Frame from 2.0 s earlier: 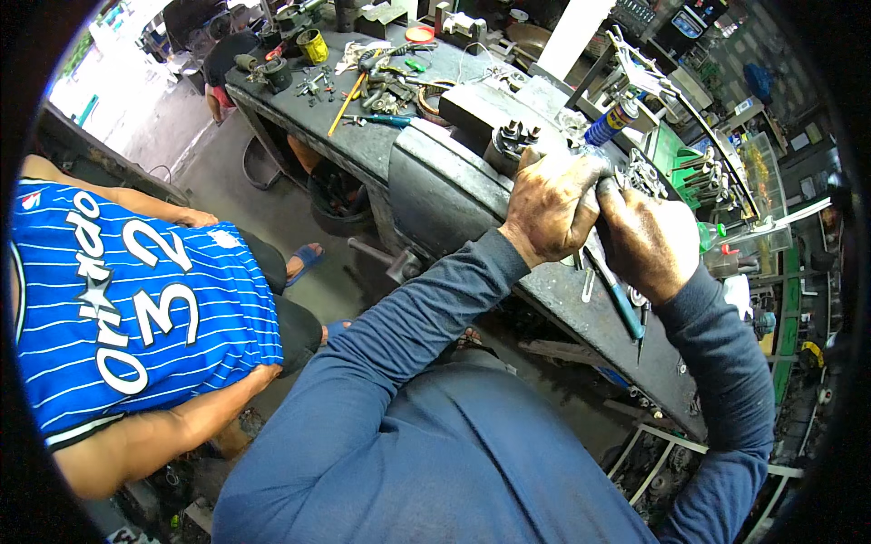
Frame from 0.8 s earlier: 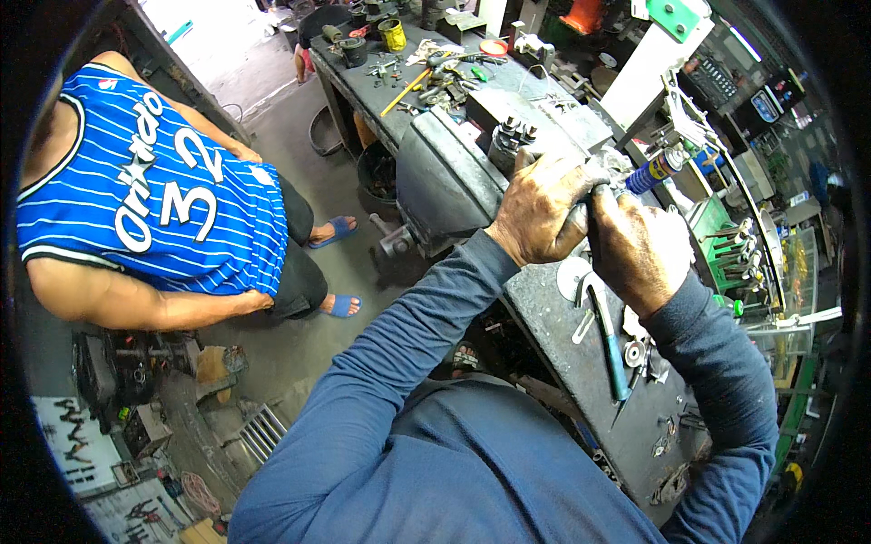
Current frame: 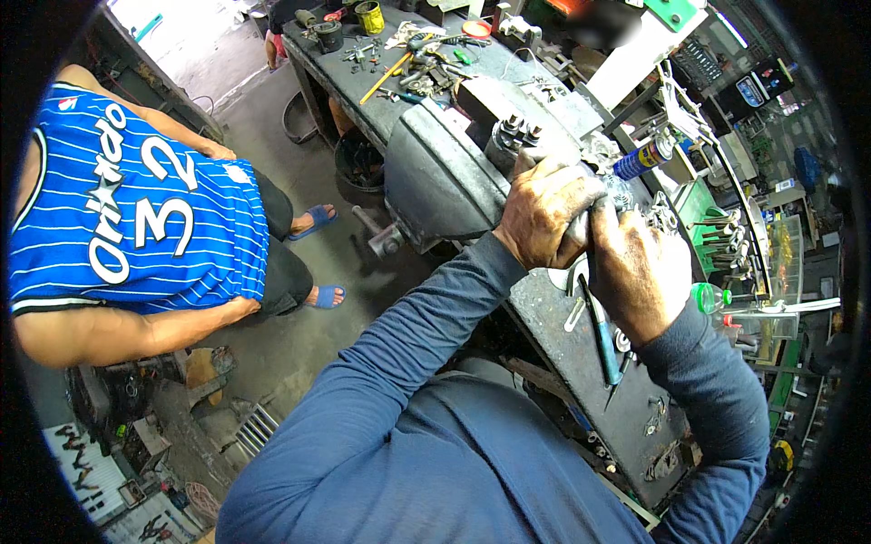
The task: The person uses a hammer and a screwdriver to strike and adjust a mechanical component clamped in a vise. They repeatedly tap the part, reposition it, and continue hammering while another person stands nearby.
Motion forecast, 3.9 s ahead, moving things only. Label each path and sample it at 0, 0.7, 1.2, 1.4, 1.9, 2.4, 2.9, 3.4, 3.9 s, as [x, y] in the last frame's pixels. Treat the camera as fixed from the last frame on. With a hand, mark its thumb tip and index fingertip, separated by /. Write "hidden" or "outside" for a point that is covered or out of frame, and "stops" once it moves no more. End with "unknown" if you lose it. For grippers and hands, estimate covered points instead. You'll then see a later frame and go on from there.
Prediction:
teal-handled screwdriver: [586, 200] [585, 196] [593, 188] [606, 180] [590, 199] [595, 172] [590, 181] [589, 170] [593, 155]
left hand: [595, 219]/[598, 193] [594, 210]/[595, 174] [600, 204]/[599, 169] [608, 195]/[605, 158] [596, 219]/[603, 168] [610, 214]/[591, 155] [592, 210]/[592, 160] [592, 203]/[587, 152] [588, 194]/[596, 139]
right hand: [604, 241]/[603, 207] [613, 222]/[608, 194] [623, 210]/[622, 196] [640, 199]/[627, 177] [613, 218]/[616, 201] [627, 194]/[612, 171] [613, 197]/[609, 180] [621, 188]/[608, 168] [621, 162]/[602, 148]

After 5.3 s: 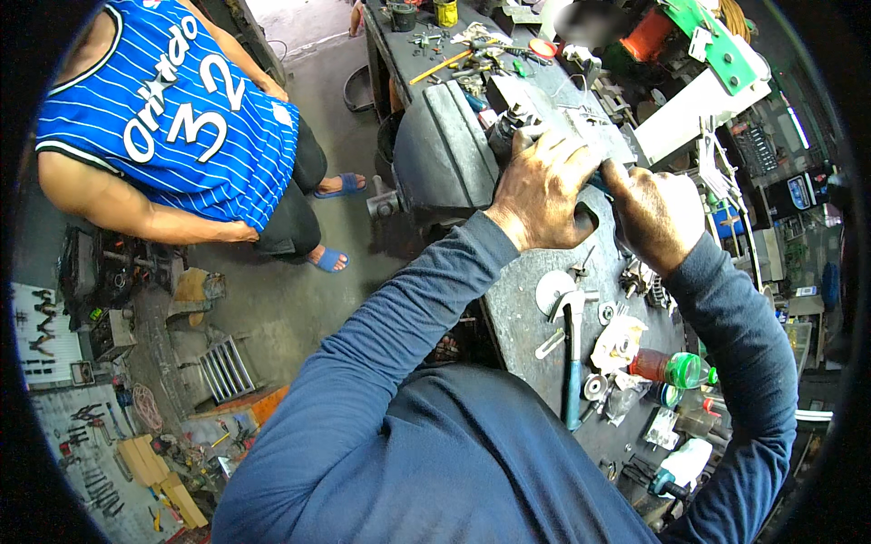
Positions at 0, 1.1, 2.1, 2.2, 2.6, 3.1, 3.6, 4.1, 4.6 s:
teal-handled screwdriver: [599, 178] [579, 152] [553, 187] [551, 186] [567, 190] [547, 192] [576, 207] [536, 335] [551, 322]
left hand: [588, 212]/[596, 159] [575, 188]/[588, 146] [575, 212]/[582, 174] [575, 211]/[580, 174] [579, 217]/[598, 174] [571, 210]/[578, 183] [574, 225]/[592, 191] [425, 220]/[431, 186] [455, 187]/[445, 148]
right hand: [625, 198]/[606, 164] [610, 186]/[599, 159] [585, 230]/[587, 213] [583, 230]/[585, 213] [603, 225]/[599, 199] [576, 238]/[583, 223] [607, 246]/[607, 225] [526, 350]/[538, 348] [540, 331]/[551, 332]

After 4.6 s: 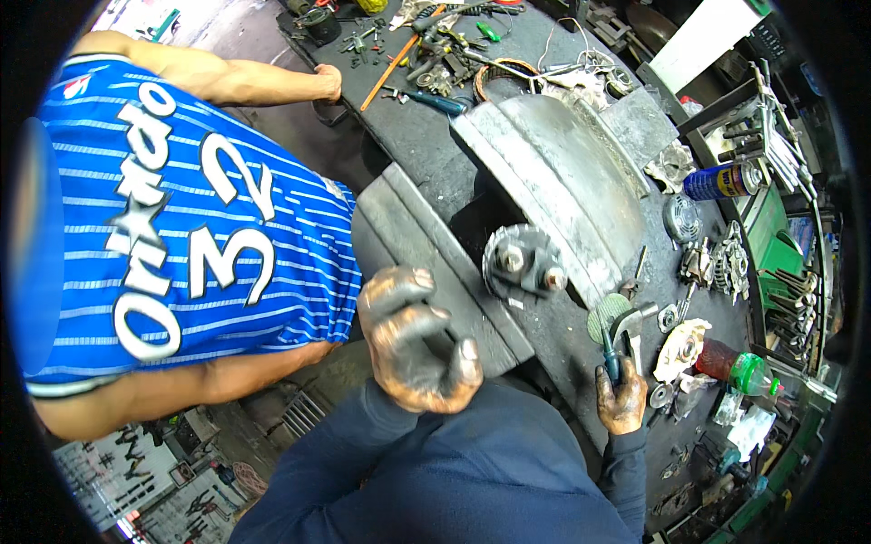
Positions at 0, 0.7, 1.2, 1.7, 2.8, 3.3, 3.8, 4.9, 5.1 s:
teal-handled screwdriver: [611, 360] [591, 350] [566, 341] [569, 343] [633, 278] [618, 316] stops
black cylindrical starter solenoid: [523, 265] [523, 265] [523, 265] [523, 265] [523, 265] [523, 265] [549, 238] [551, 208] [562, 206]
steel vise handle bar: hidden hidden hidden hidden hidden [399, 248] [409, 245] [475, 370] [473, 329]
left hand: [470, 342]/[439, 313] [504, 332]/[510, 273] [496, 304]/[497, 258] [486, 290]/[471, 247] [450, 328]/[402, 295] [429, 281]/[387, 250] [412, 233]/[403, 223] [492, 374]/[511, 376] [498, 345]/[507, 345]
right hand: [601, 369]/[612, 364] [579, 364]/[594, 366] [559, 365]/[574, 359] [567, 368]/[578, 359] [627, 316]/[637, 298] [575, 296]/[630, 247] [519, 241]/[566, 189] [498, 203]/[573, 181] [500, 190]/[587, 174]

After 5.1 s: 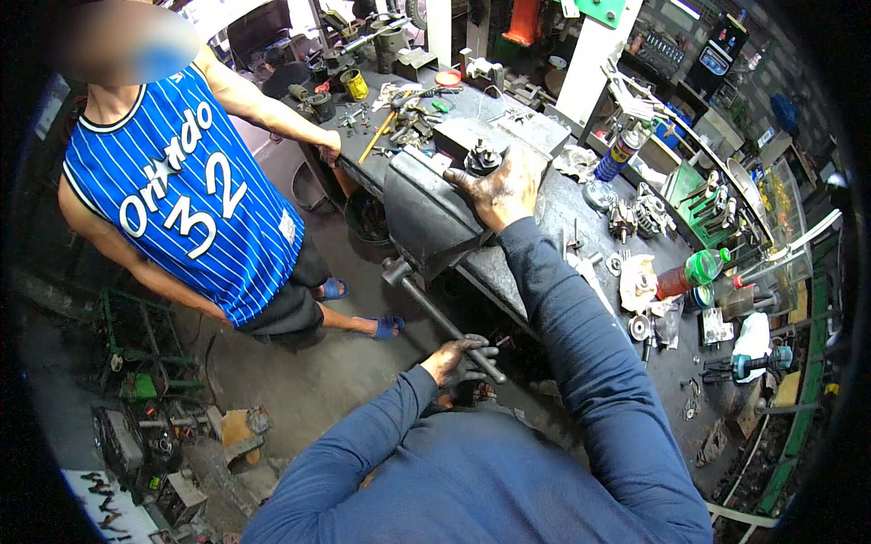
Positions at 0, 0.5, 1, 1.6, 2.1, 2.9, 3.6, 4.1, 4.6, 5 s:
teal-handled screwdriver: [563, 249] [563, 249] [563, 249] [563, 249] [563, 249] [563, 249] [552, 275] [576, 272] [567, 247] [570, 247]
steel vise handle bar: [450, 326] [383, 292] [392, 291] [375, 298] [385, 304] [379, 308] [378, 296] [376, 282] stops
left hand: [476, 339]/[485, 340] [374, 275]/[387, 272] [392, 279]/[396, 274] [366, 273]/[375, 275] [368, 264]/[368, 272] [368, 271]/[385, 281] [394, 280]/[385, 268] [535, 303]/[568, 266] [568, 250]/[586, 204] [568, 250]/[588, 210]
right hand: [446, 175]/[499, 156] [448, 186]/[497, 170] [453, 189]/[496, 166] [461, 199]/[489, 162] [462, 207]/[493, 168] [514, 224]/[555, 190] [554, 286]/[566, 280] [572, 280]/[575, 250] [575, 257]/[576, 227] [568, 256]/[571, 229]

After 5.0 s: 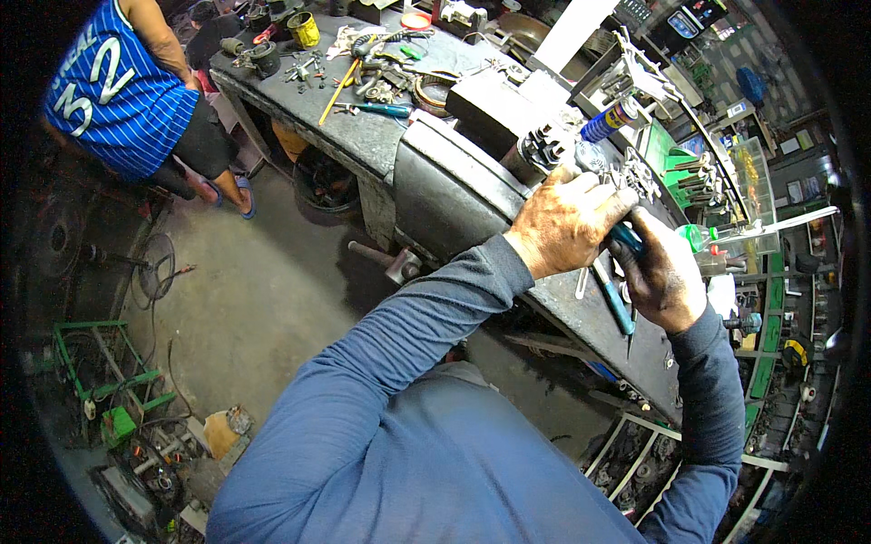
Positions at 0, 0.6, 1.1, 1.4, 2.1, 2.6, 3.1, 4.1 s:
teal-handled screwdriver: [623, 235] [605, 223] [602, 209] [612, 192] [603, 220] [593, 225] [614, 206] [614, 216]
left hand: [605, 230]/[631, 196] [603, 218]/[626, 191] [597, 210]/[622, 183] [591, 201]/[622, 163] [597, 220]/[618, 191] [594, 227]/[617, 200] [607, 218]/[624, 175] [601, 220]/[626, 183]
right hand: [617, 242]/[618, 215] [609, 240]/[618, 221] [608, 225]/[614, 210] [617, 200]/[617, 187] [606, 235]/[612, 214] [601, 250]/[608, 229] [621, 223]/[623, 204] [615, 229]/[621, 210]

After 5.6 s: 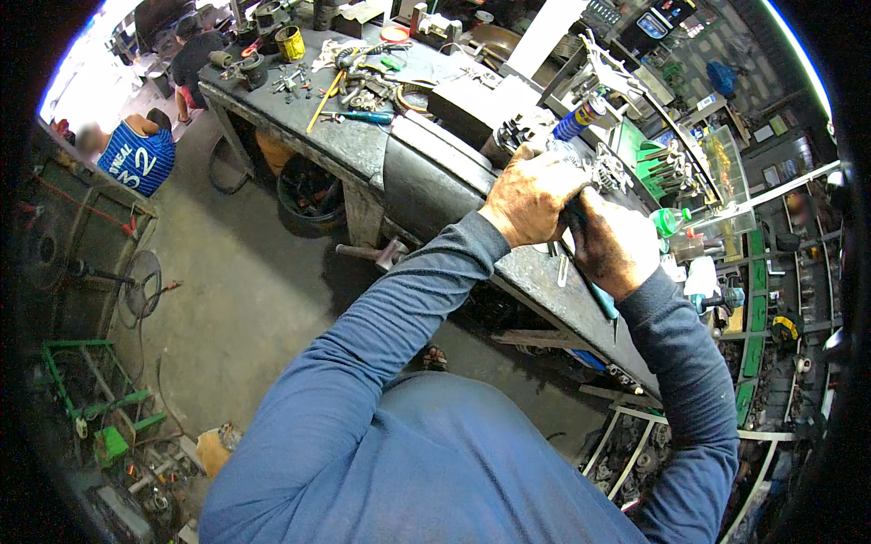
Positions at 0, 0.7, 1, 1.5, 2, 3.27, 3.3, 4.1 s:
teal-handled screwdriver: [573, 207] [578, 198] [562, 197] [563, 201] [583, 198] [586, 168] [587, 167] [570, 169]
left hand: [571, 210]/[589, 181] [563, 204]/[585, 172] [559, 201]/[581, 171] [563, 203]/[577, 172] [566, 219]/[596, 165] [571, 193]/[581, 142] [570, 192]/[579, 141] [561, 187]/[577, 142]
right hand: [580, 224]/[586, 203] [577, 208]/[585, 194] [571, 214]/[574, 196] [563, 218]/[571, 198] [584, 206]/[587, 194] [590, 175]/[591, 162] [588, 174]/[589, 158] [581, 179]/[582, 166]

